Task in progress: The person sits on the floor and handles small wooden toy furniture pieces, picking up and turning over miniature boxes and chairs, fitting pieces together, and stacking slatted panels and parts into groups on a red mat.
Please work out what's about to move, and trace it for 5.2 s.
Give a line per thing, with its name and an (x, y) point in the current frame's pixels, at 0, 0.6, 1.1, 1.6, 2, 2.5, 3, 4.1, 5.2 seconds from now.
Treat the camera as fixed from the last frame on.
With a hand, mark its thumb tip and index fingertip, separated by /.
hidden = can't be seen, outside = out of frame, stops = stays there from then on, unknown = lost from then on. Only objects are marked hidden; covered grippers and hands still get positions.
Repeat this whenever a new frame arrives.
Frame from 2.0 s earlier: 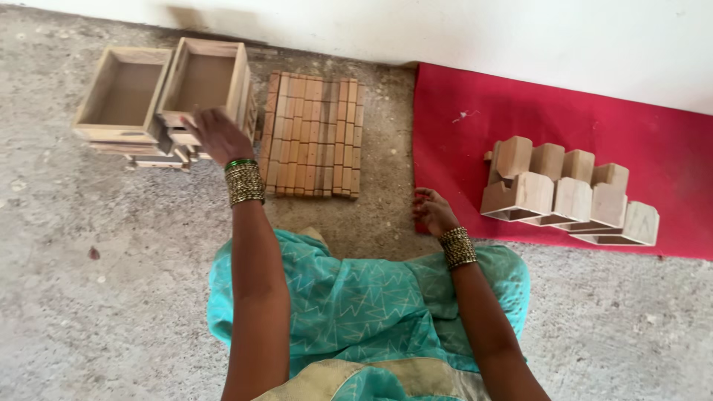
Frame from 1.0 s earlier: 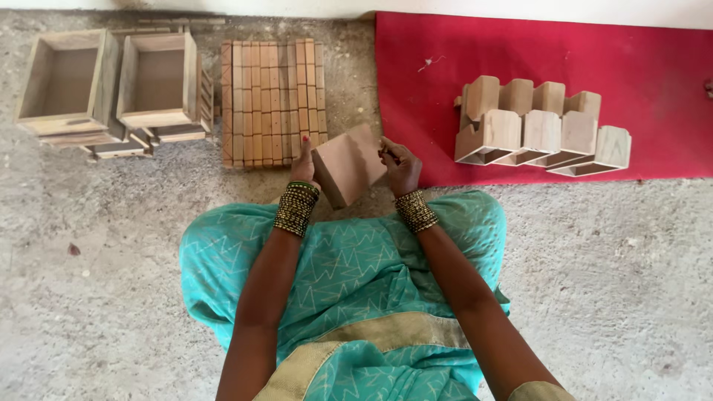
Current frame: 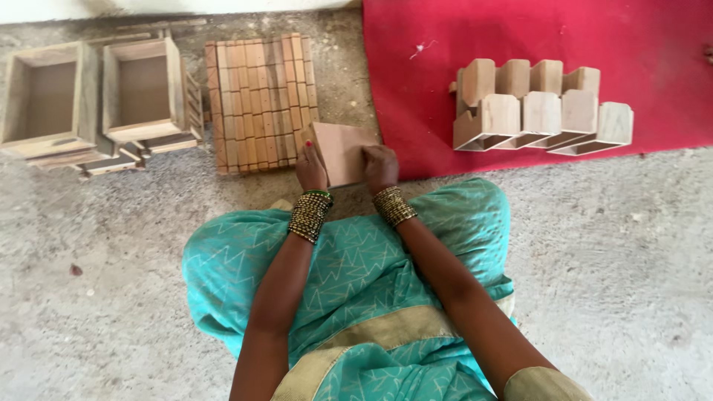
small wooden tray: (344, 154) (357, 153) (359, 155) (365, 164) (366, 172) (368, 173) (357, 168) (357, 166) (351, 171)
left hand: (307, 127)/(319, 143) (318, 133)/(327, 145) (322, 136)/(327, 147) (342, 146)/(345, 146) (328, 144)/(339, 145) (321, 140)/(335, 138) (297, 135)/(306, 129) (337, 141)/(342, 138) (321, 138)/(313, 135)
right hand: (365, 145)/(360, 140) (348, 151)/(347, 141) (359, 146)/(351, 134) (392, 139)/(381, 129) (406, 154)/(400, 142) (418, 149)/(410, 137) (398, 163)/(387, 145) (379, 162)/(375, 137) (388, 164)/(388, 139)

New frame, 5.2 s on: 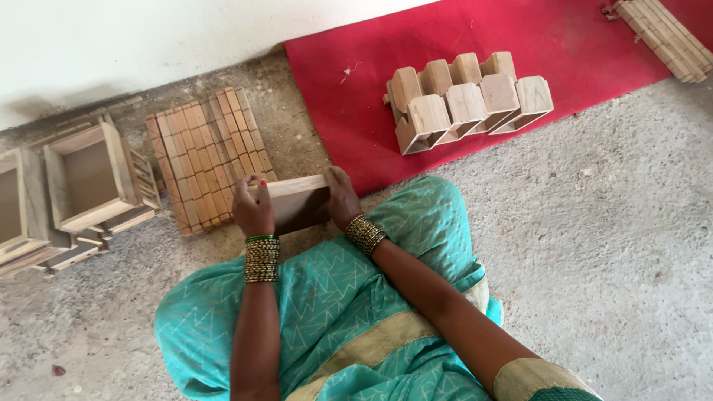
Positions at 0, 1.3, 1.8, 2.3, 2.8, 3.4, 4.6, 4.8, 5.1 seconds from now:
small wooden tray: (299, 202) (322, 185) (304, 197) (304, 203) (259, 191) (254, 175) (262, 175) (255, 185) (273, 186)
left hand: (260, 179)/(253, 178) (295, 180)/(303, 199) (285, 181)/(272, 169) (274, 185)/(284, 176) (258, 204)/(254, 186) (244, 194)/(232, 177) (252, 188)/(245, 183) (245, 191)/(237, 186) (258, 189)/(256, 184)
right hand: (333, 186)/(326, 163) (350, 167)/(341, 146) (317, 187)/(306, 160) (327, 165)/(324, 171) (286, 180)/(286, 185) (264, 214)/(257, 208) (277, 228)/(278, 227) (273, 239)/(273, 235) (278, 219)/(287, 220)

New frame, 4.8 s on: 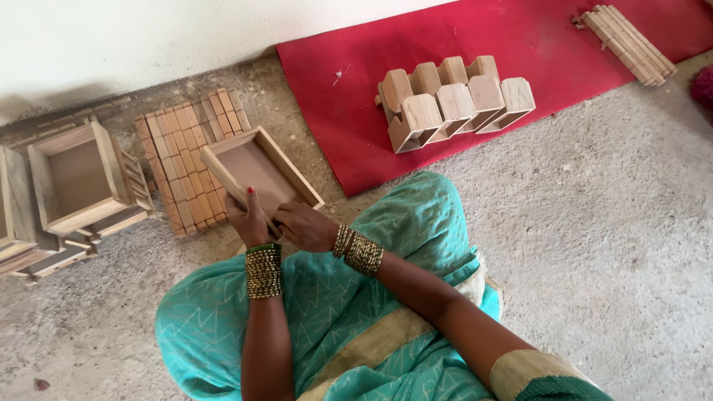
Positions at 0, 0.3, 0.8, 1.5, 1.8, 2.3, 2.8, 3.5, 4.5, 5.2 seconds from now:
small wooden tray: (261, 178) (277, 180) (226, 163) (321, 130) (329, 132) (347, 76) stops
medium wooden tray: (78, 177) (78, 177) (78, 177) (78, 177) (78, 177) (78, 177) (78, 177) (74, 177) (284, 176) (285, 193)
left hand: (249, 185)/(240, 181) (262, 183)/(259, 179) (238, 192)/(203, 188) (249, 182)/(233, 173) (274, 182)/(262, 172) (272, 176)/(265, 164) (203, 153)/(199, 146) (81, 201)/(88, 204) (231, 186)/(243, 180) (233, 187)/(241, 181)
right hand: (280, 232)/(279, 228) (284, 212)/(291, 213) (336, 158)/(327, 158) (343, 150)/(353, 156) (339, 144)/(354, 154) (344, 83)/(354, 99) (322, 128)/(329, 136) (321, 154)/(327, 154) (416, 104)/(408, 100) (288, 191)/(287, 171)

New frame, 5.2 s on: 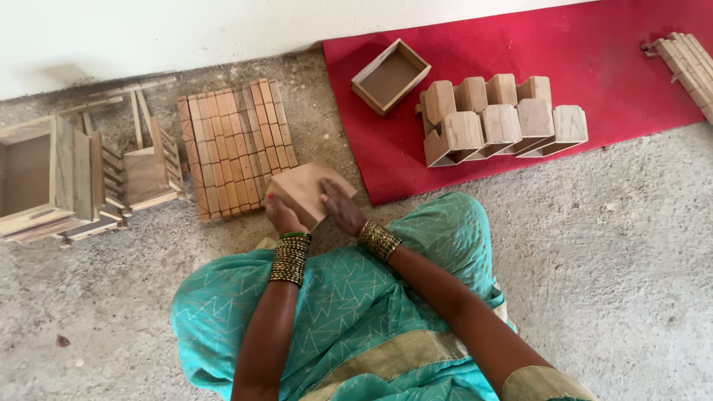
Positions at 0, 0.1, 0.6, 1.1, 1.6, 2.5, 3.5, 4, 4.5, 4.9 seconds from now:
medium wooden tray: (311, 193) (311, 192) (315, 189) (343, 192) (345, 196) (328, 151) (331, 180) (331, 171) (337, 170) (335, 166)
left hand: (262, 186)/(271, 179) (261, 185)/(273, 181) (270, 183)/(279, 179) (316, 186)/(319, 185) (311, 184)/(314, 200) (294, 181)/(313, 193) (307, 189)/(301, 182) (301, 189)/(294, 187) (311, 194)/(297, 178) (305, 195)/(295, 173)
right hand: (315, 198)/(317, 176) (303, 215)/(303, 183) (313, 201)/(315, 169) (321, 178)/(304, 174) (373, 135)/(352, 153) (344, 157)/(322, 164) (356, 134)/(343, 155) (334, 184)/(344, 152) (356, 158)/(350, 136) (309, 167)/(309, 157)

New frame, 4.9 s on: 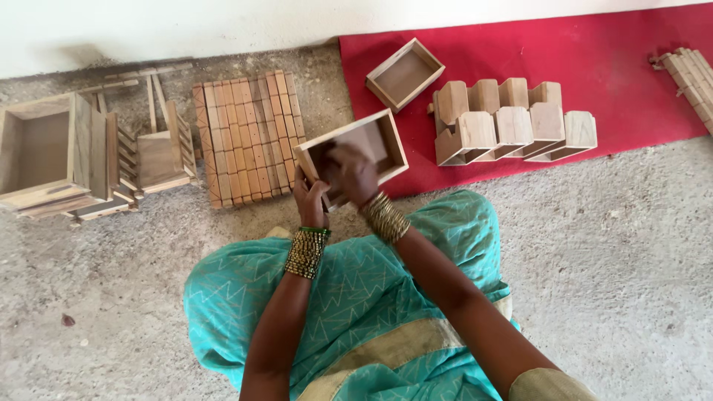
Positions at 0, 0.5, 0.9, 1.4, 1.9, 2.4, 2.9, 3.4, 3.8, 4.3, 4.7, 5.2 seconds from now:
medium wooden tray: (351, 158) (342, 155) (342, 156) (337, 154) (328, 150) (391, 82) (411, 65) (415, 58) (410, 62) (408, 61) (409, 67) (409, 67)
large wooden tray: (40, 149) (40, 149) (40, 149) (40, 149) (40, 149) (40, 149) (40, 149) (40, 149) (40, 149) (40, 149) (40, 149) (59, 163)
left hand: (325, 183)/(314, 161) (318, 179)/(307, 157) (319, 181)/(305, 156) (315, 178)/(300, 156) (301, 169)/(296, 160) (331, 160)/(313, 138) (337, 149)/(324, 130) (334, 145)/(323, 125) (338, 147)/(326, 126) (330, 151)/(317, 130) (205, 120)/(172, 112) (63, 182)/(67, 186)
right hand: (329, 155)/(330, 145) (367, 144)/(370, 139) (367, 137)/(370, 127) (364, 159)/(360, 156) (318, 190)/(318, 184) (377, 116)/(372, 116) (389, 83)/(384, 71) (391, 79)/(387, 65) (383, 82)/(382, 68) (369, 78)/(374, 72) (347, 134)/(350, 135) (349, 151)/(350, 151)

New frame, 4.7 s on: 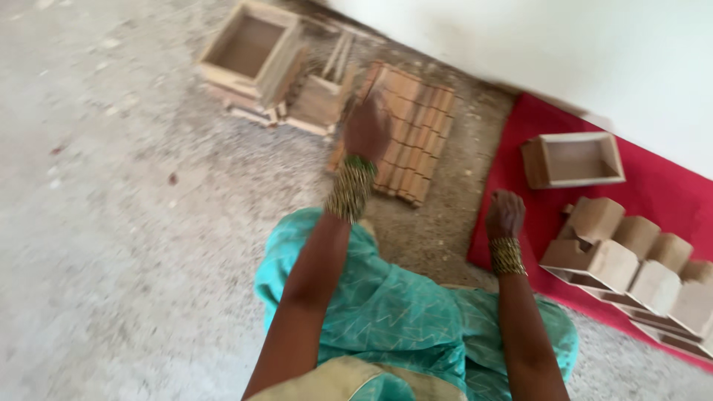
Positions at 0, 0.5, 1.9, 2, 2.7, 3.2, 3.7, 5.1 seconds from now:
large wooden tray: (250, 47) (252, 63) (466, 204) (463, 193) (465, 203) (460, 206) (476, 206) (458, 213)
left hand: (393, 105)/(375, 83) (259, 85)/(259, 90) (445, 194)/(440, 207) (438, 193)/(438, 218) (445, 205)/(451, 222) (456, 213)/(458, 221) (473, 224)/(464, 221) (430, 205)/(445, 220)
right hand: (492, 189)/(493, 191) (482, 204)/(483, 205) (469, 237)/(491, 203) (444, 247)/(467, 207) (493, 210)/(526, 181) (487, 178)/(491, 157) (535, 172)/(537, 148) (528, 189)/(495, 192)

